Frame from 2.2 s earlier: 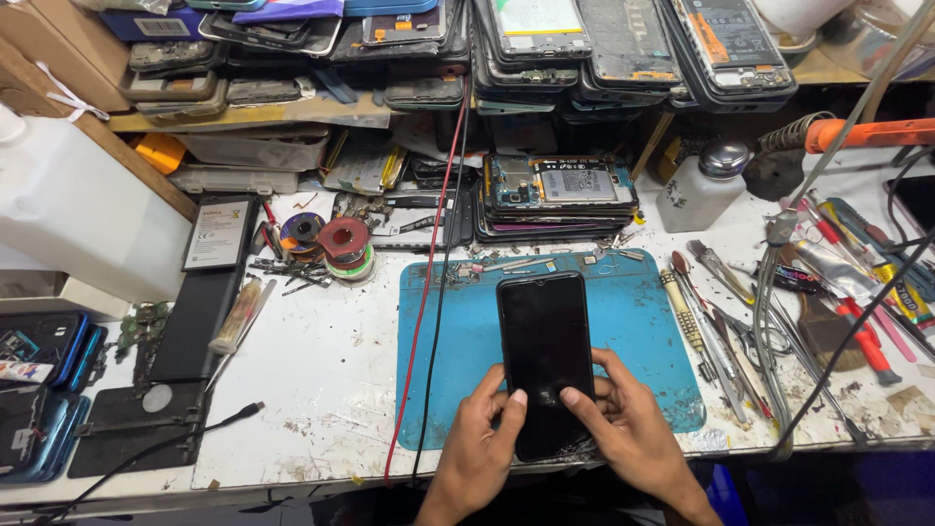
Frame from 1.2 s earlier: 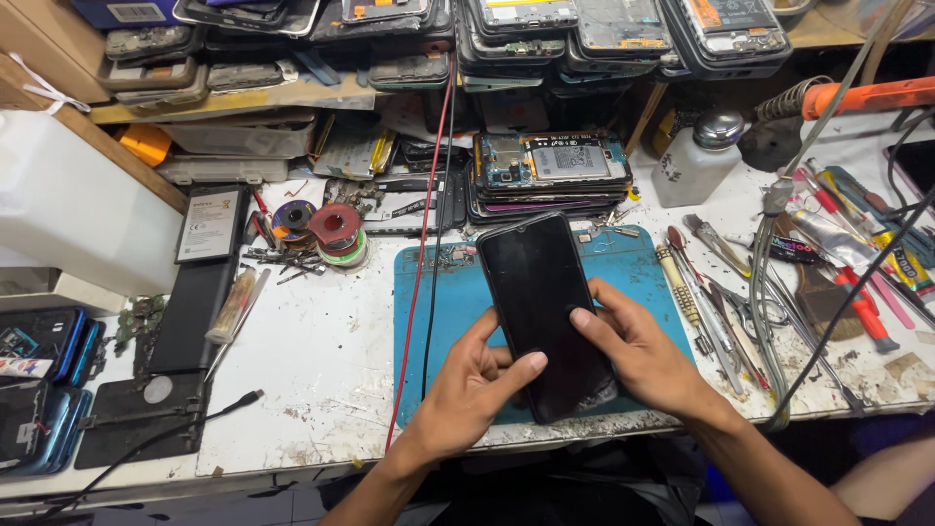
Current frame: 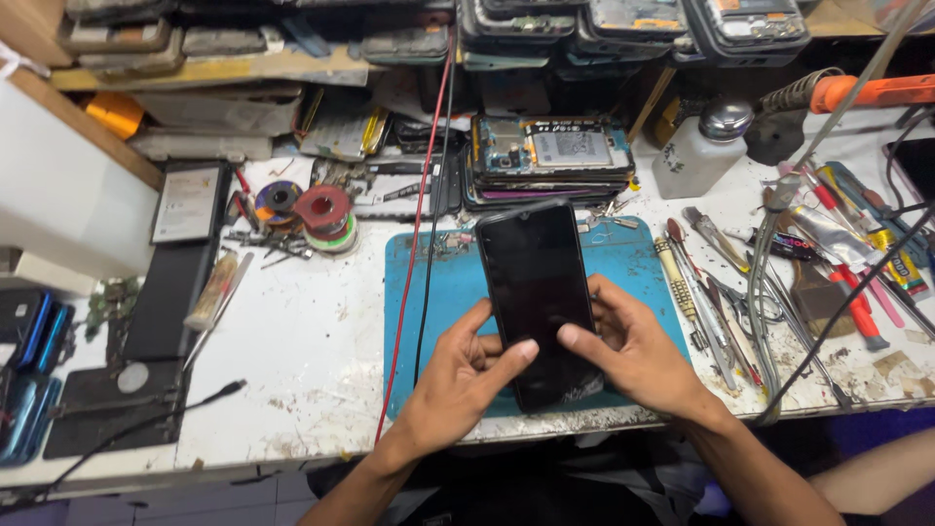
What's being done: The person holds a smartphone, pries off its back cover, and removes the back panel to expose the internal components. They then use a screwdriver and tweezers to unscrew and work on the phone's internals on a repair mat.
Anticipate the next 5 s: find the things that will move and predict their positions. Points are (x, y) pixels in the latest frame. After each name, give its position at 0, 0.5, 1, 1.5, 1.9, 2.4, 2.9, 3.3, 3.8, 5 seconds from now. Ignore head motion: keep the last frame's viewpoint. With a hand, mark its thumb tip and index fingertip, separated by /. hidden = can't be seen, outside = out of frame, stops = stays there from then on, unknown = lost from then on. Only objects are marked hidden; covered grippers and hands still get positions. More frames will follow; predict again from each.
black smartphone: (541, 304) (521, 312) (532, 344) (520, 340) (527, 331) (522, 350) (509, 357) (535, 366) (519, 372) (445, 354)
dark blue phone back cover: hidden (521, 312) (532, 344) (520, 340) (527, 331) (529, 344) (532, 357) (534, 368) (519, 376) (445, 354)
left hand: (532, 349)/(528, 307) (564, 389)/(497, 263) (526, 393)/(522, 276) (507, 361)/(498, 276) (516, 369)/(513, 348) (509, 352)/(496, 296) (540, 390)/(486, 298) (492, 377)/(513, 366) (474, 379)/(500, 368) (419, 377)/(379, 315)
right hand: (565, 334)/(556, 302) (579, 351)/(574, 317) (598, 380)/(606, 301) (617, 346)/(604, 295) (589, 367)/(590, 319) (597, 359)/(596, 338) (597, 369)/(594, 352) (606, 385)/(636, 325) (596, 417)/(622, 355) (605, 332)/(611, 303)

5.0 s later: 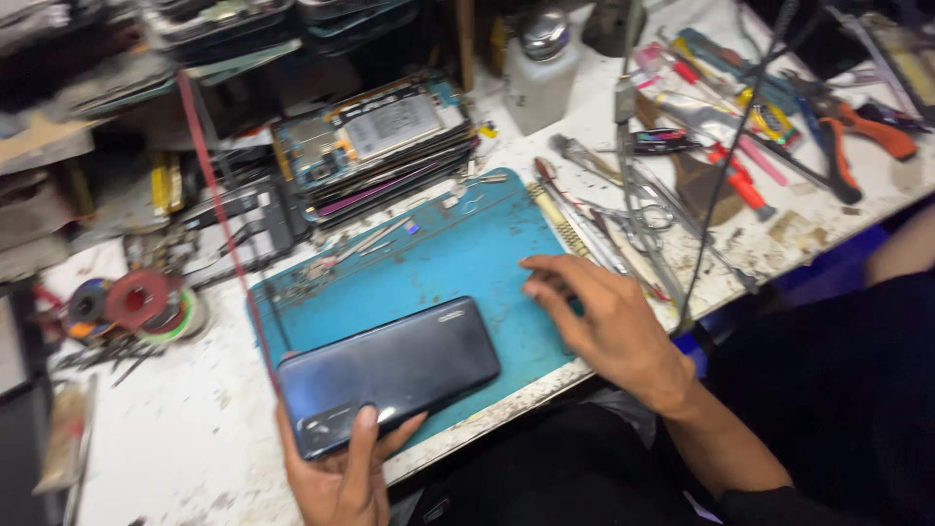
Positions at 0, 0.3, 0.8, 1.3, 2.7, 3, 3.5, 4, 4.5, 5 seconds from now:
black smartphone: (389, 374) (373, 390) (384, 400) (418, 360) (448, 438) (448, 441) (449, 438) (453, 431) stops
dark blue phone back cover: (389, 374) (373, 390) (384, 400) (418, 360) hidden hidden hidden (483, 435) stops
flat metal pry blade: (584, 161) (584, 161) (574, 148) hidden (518, 338) (515, 337) (505, 346) (509, 345) (510, 328) (509, 335)
left hand: (367, 411)/(305, 363) (366, 437)/(251, 384) (375, 461)/(267, 390) (477, 403)/(384, 319) (492, 465)/(475, 415) (496, 466)/(478, 414) (495, 459)/(478, 410) stops
right hand: (532, 292)/(527, 261) (669, 209)/(668, 189) (585, 185)/(588, 157) (692, 121)/(681, 142) (556, 405)/(518, 367) (561, 397)/(521, 368) (562, 391)/(519, 360) (564, 387)/(529, 367) (570, 369)/(529, 346) (564, 384)/(529, 360)

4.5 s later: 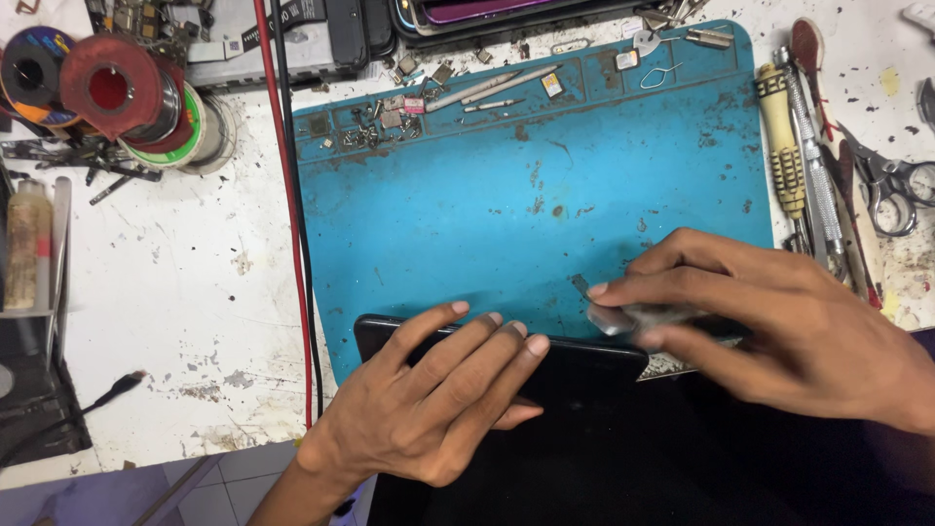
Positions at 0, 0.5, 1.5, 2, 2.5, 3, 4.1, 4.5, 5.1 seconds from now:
black smartphone: (500, 362) (502, 368) (500, 367) (489, 355) (475, 334) (473, 325) (451, 293) (454, 302) (458, 297)
dark blue phone back cover: (538, 377) (541, 382) (533, 381) (511, 366) (491, 336) (491, 324) (455, 290) (456, 300) (461, 296)
flat metal pry blade: (650, 317) (652, 333) (635, 327) (654, 314) (631, 283) (645, 307) (630, 243) (607, 219) (623, 355)
left hand: (538, 407)/(538, 346) (539, 410)/(539, 350) (541, 409)/(540, 331) (539, 421)/(521, 313) (564, 402)/(505, 275) (567, 388)/(494, 270) (565, 328)/(484, 218) (566, 348)/(494, 238) (573, 372)/(500, 227)
right hand: (658, 343)/(617, 298) (646, 359)/(614, 316) (632, 349)/(598, 325) (643, 335)/(612, 319) (618, 303)/(593, 265) (615, 323)/(604, 283) (611, 270)/(611, 211) (591, 252)/(574, 204) (597, 362)/(605, 318)

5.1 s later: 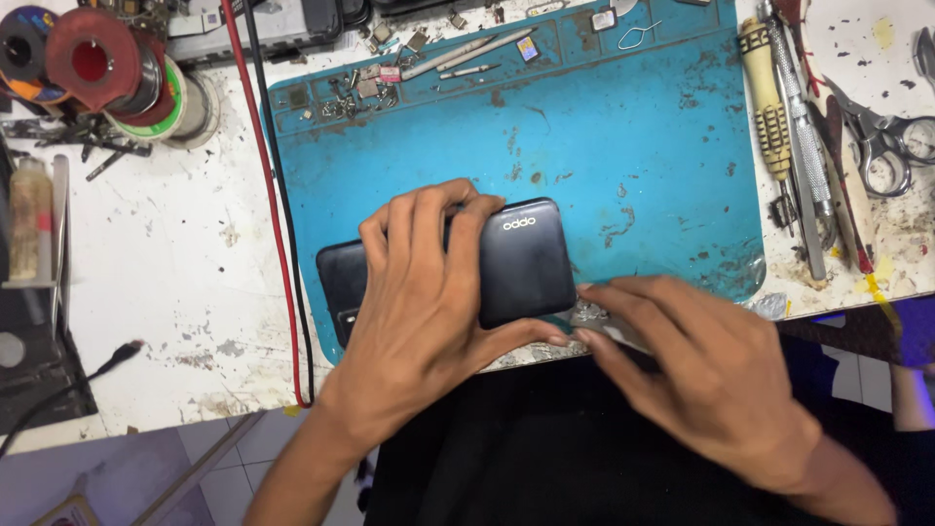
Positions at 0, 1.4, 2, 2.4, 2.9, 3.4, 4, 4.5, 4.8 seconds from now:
black smartphone: (447, 272) (480, 175) (474, 187) (414, 169) (424, 240) (440, 272) (476, 411) (511, 407) (507, 399)
dark blue phone back cover: (450, 270) (470, 237) (453, 234) (430, 185) (457, 219) (491, 265) (522, 357) (525, 389) (527, 383)
flat metal pry blade: (614, 329) (579, 288) (567, 327) (543, 225) (542, 231) (615, 223) (593, 410) (587, 433) (589, 410)
left hand: (562, 346)/(487, 201) (546, 300)/(471, 168) (539, 267)/(430, 196) (503, 145)/(378, 112) (480, 307)/(390, 186) (541, 355)/(454, 292) (570, 447)/(524, 435) (525, 452)/(495, 389) (565, 471)/(540, 469)
right hand: (588, 337)/(595, 292) (548, 283)/(586, 256) (538, 305)/(550, 295) (475, 291)/(506, 186) (512, 315)/(477, 169) (563, 303)/(569, 174) (576, 405)/(610, 405) (586, 445)/(608, 430) (572, 412)/(613, 396)

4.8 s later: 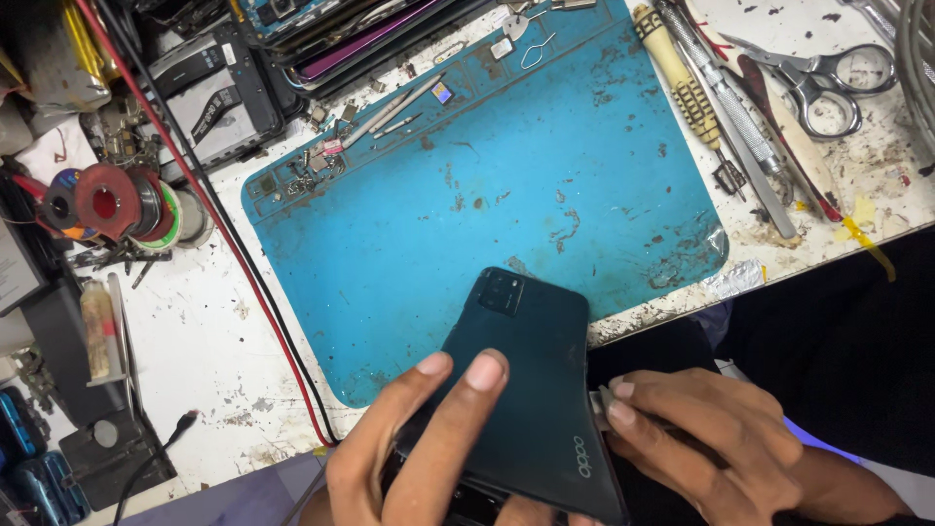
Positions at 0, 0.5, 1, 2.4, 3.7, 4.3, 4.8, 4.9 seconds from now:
black smartphone: (504, 409) (504, 418) (504, 414) (486, 414) (450, 408) (440, 358) (472, 360) (462, 423)
dark blue phone back cover: (522, 392) (524, 369) (529, 359) (501, 305) (582, 216) (472, 346) (561, 279) (540, 357)
flat metal pry blade: (608, 406) (618, 377) (608, 353) (705, 322) (640, 252) stops
left hand: (570, 473)/(544, 473) (580, 458)/(559, 424) (577, 440)/(568, 380) (533, 448)/(518, 355) (550, 367)/(353, 330) (473, 343)/(411, 280) (505, 397)/(470, 299) (404, 471)/(460, 325)
right hand: (589, 411)/(612, 390) (599, 390)/(628, 363) (598, 374)/(617, 345) (669, 323)/(662, 278) (603, 289)/(618, 297) (488, 409)/(457, 276) (511, 301)/(473, 256) (566, 337)/(505, 270)

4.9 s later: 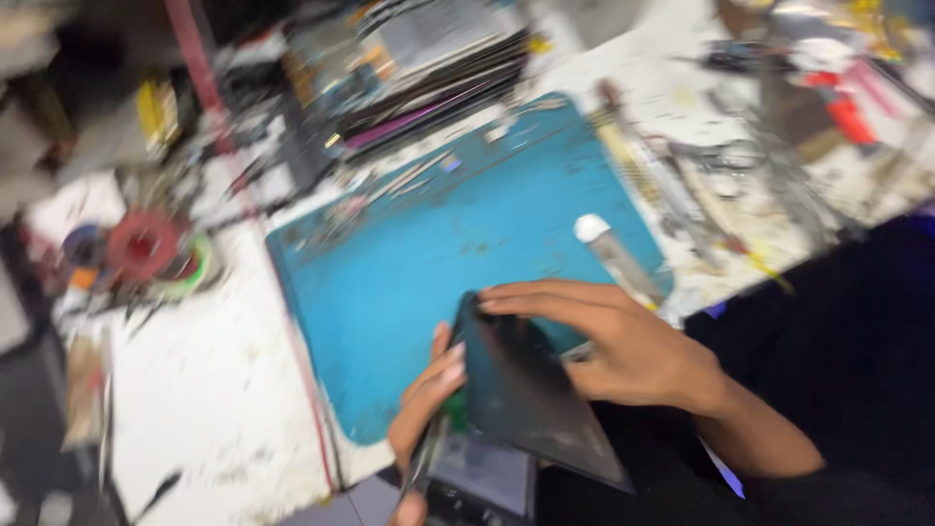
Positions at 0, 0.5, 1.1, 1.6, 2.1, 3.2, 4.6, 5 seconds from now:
black smartphone: (475, 446) (482, 423) (401, 398) (407, 362) (380, 402) outside (495, 388) (483, 352)
dark blue phone back cover: (529, 392) (649, 173) (650, 193) (644, 210) (774, 134) (259, 416) stops
left hand: (424, 498)/(463, 355) (561, 406)/(450, 342) (492, 368)/(446, 274) (472, 350)/(379, 268) (441, 411)/(377, 300) (380, 515)/(325, 497) (459, 364)/(489, 363) (432, 394)/(463, 311)
right hand: (552, 369)/(497, 307) (573, 282)/(549, 273) (590, 277)/(575, 241) (593, 275)/(571, 237) (773, 146)/(748, 144) (246, 347)/(207, 347) (586, 369)/(587, 358) (558, 320)/(551, 327)

